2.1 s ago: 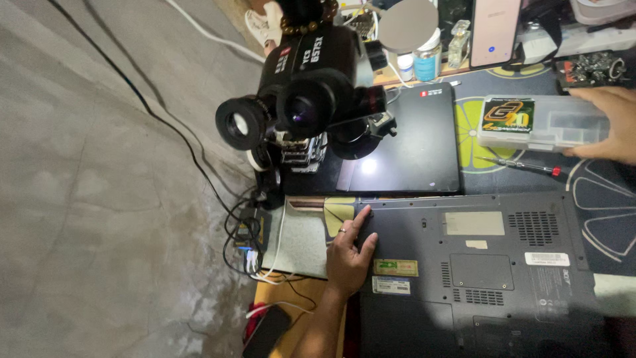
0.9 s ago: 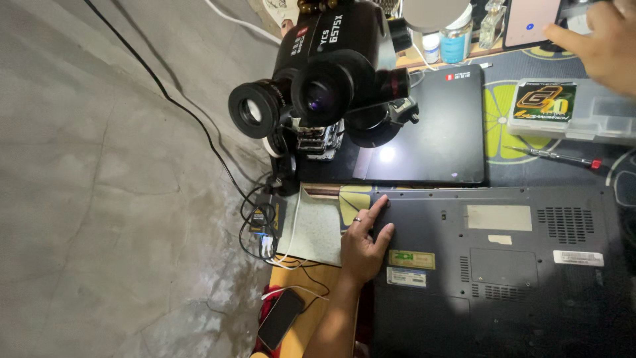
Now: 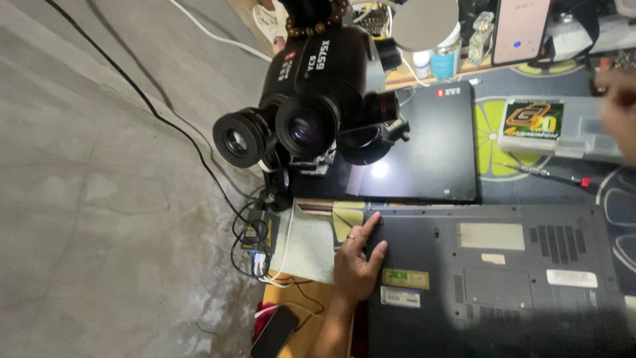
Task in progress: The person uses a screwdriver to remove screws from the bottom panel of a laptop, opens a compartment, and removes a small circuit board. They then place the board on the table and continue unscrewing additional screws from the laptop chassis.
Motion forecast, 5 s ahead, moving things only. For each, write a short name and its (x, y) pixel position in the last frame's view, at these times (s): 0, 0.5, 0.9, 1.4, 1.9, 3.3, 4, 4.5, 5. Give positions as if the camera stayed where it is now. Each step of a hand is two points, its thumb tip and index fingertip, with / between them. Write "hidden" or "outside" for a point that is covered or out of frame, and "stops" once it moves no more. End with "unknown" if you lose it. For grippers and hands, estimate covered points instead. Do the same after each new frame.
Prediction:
silver screwdriver with red cap: (551, 175) (571, 182) (619, 273) (548, 285) (559, 322) hidden hidden hidden (523, 300)
gray Acer laptop: (493, 296) (493, 296) (482, 299) (474, 301) (481, 304) stops
left hand: (384, 247)/(377, 216) (386, 253)/(371, 219) (379, 253)/(365, 222) (452, 307)/(445, 270) (459, 311)/(448, 268) (491, 329)/(491, 297) (506, 316)/(506, 301) (504, 315)/(503, 300) (508, 314)/(510, 297)
right hand: (593, 119)/(585, 99) (578, 185)/(581, 177) (595, 262)/(597, 254) (546, 285)/(572, 255) (553, 321)/(573, 294) (520, 321)/(518, 302) (524, 328)/(512, 302) (528, 329)/(515, 293) (530, 308)/(521, 301)

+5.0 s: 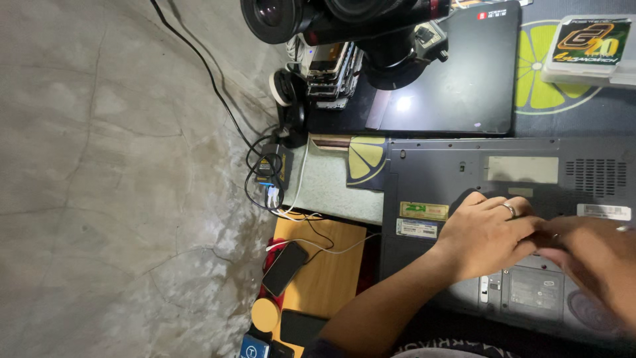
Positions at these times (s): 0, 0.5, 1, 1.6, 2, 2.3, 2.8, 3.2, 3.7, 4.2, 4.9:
silver screwdriver with red cap: (553, 237) (562, 234) (594, 169) (571, 156) (575, 158) (575, 161) (546, 237) (537, 237) hidden hidden hidden
left hand: (541, 243)/(543, 228) (540, 244)/(540, 230) (545, 241)/(539, 234) (411, 131)/(410, 128) (370, 108)/(369, 100) (454, 213)/(450, 183) (461, 223)/(455, 185) (462, 224)/(456, 184) (462, 223)/(456, 183) (492, 244)/(488, 227) (494, 243)/(490, 231)
right hand: (557, 247)/(546, 242) (550, 247)/(546, 232) (589, 180)/(581, 167) (584, 157)/(571, 174) (582, 156)/(571, 165) (588, 161)/(587, 146) (536, 244)/(552, 221) (520, 242)/(533, 224) (511, 253)/(501, 228) (516, 254)/(503, 226) (507, 252)/(512, 230)

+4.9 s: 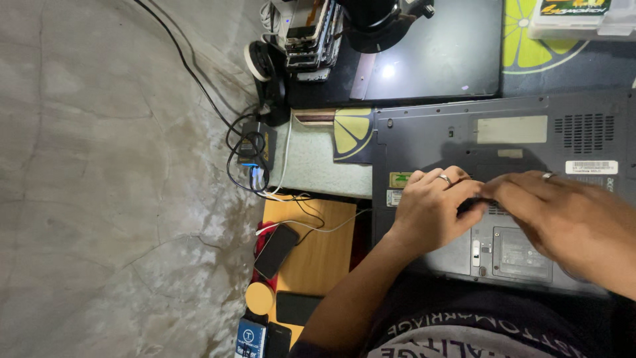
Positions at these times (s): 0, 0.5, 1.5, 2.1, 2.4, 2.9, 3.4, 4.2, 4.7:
silver screwdriver with red cap: hidden (498, 193) (560, 160) (552, 163) (546, 162) (541, 163) (542, 161) (588, 150) (527, 198)
left hand: (482, 206)/(478, 194) (484, 207)/(477, 197) (486, 199)/(479, 197) (491, 200)/(482, 196) (483, 201)/(474, 200) (480, 198)/(477, 197) (479, 200)/(475, 197) (481, 204)/(484, 196) (479, 207)/(487, 183)
right hand: (496, 214)/(500, 191) (504, 214)/(506, 188) (552, 157)/(566, 151) (546, 160)/(573, 155) (541, 161)/(571, 154) (532, 161)/(564, 159) (534, 160)/(568, 157) (587, 153)/(591, 151) (527, 214)/(522, 186)

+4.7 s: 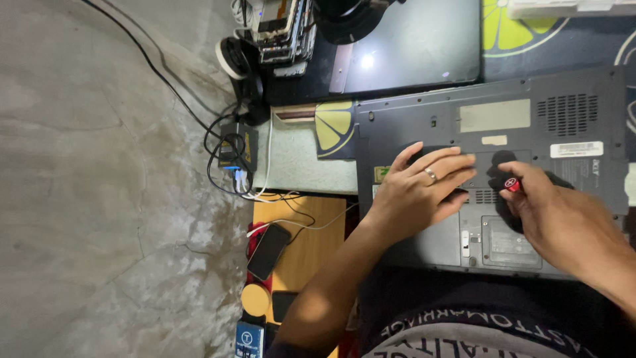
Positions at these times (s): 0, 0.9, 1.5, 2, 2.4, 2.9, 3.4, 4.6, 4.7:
silver screwdriver with red cap: (512, 185) (481, 187) (471, 194) (475, 194) (481, 190) (473, 192) (477, 193) (478, 195) (475, 182)
right hand: (513, 202)/(507, 173) (470, 204)/(478, 180) (463, 205)/(476, 184) (465, 205)/(481, 185) (472, 205)/(482, 182) stops

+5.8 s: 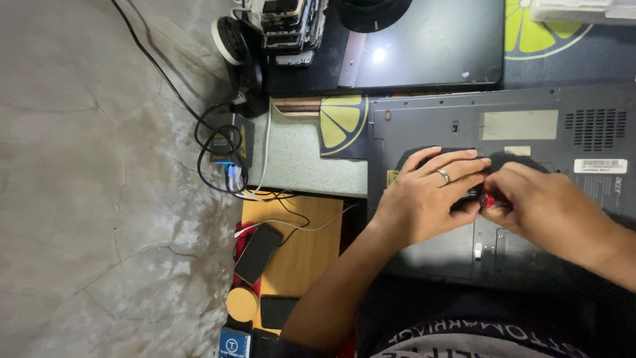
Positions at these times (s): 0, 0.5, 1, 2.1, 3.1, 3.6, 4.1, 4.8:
clear plastic tool box: (586, 10) (586, 10) (586, 10) (586, 10) (586, 10) (586, 10) outside outside
silver screwdriver with red cap: (488, 201) (494, 205) (613, 154) (478, 86) outside (530, 13) (542, 37) (542, 37)
left hand: (475, 205)/(484, 178) (478, 205)/(483, 179) (487, 209)/(490, 180) (493, 211)/(486, 177) (517, 207)/(522, 180) (520, 207)/(525, 182) (523, 207)/(523, 182) (526, 208)/(527, 183)
right hand: (481, 213)/(493, 188) (491, 214)/(497, 188) (564, 125)/(554, 130) (478, 96)/(473, 75) outside (530, 38)/(527, 38) outside outside

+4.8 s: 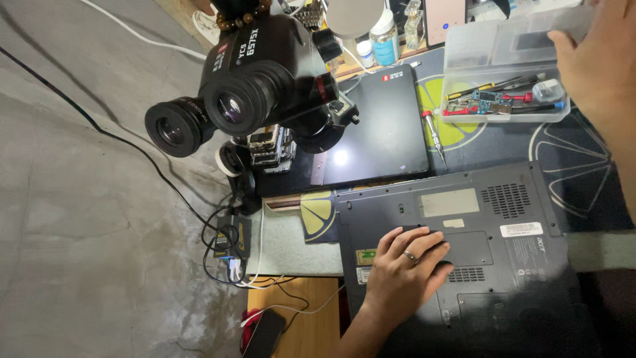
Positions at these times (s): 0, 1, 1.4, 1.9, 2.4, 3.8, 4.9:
thin black screwdriver: (509, 86) hidden hidden hidden hidden (519, 89) (584, 70)
left hand: (450, 270)/(444, 249) (452, 270)/(446, 249) (451, 270)/(446, 249) (450, 272)/(446, 250) (450, 272)/(445, 250) (462, 242)/(458, 225) (501, 111)/(503, 109)
right hand: (559, 42)/(582, 28) (484, 108)/(481, 99) (465, 100)/(468, 96) (464, 102)/(471, 94) (463, 97)/(460, 82) (532, 73)/(534, 66) outside/(591, 73)

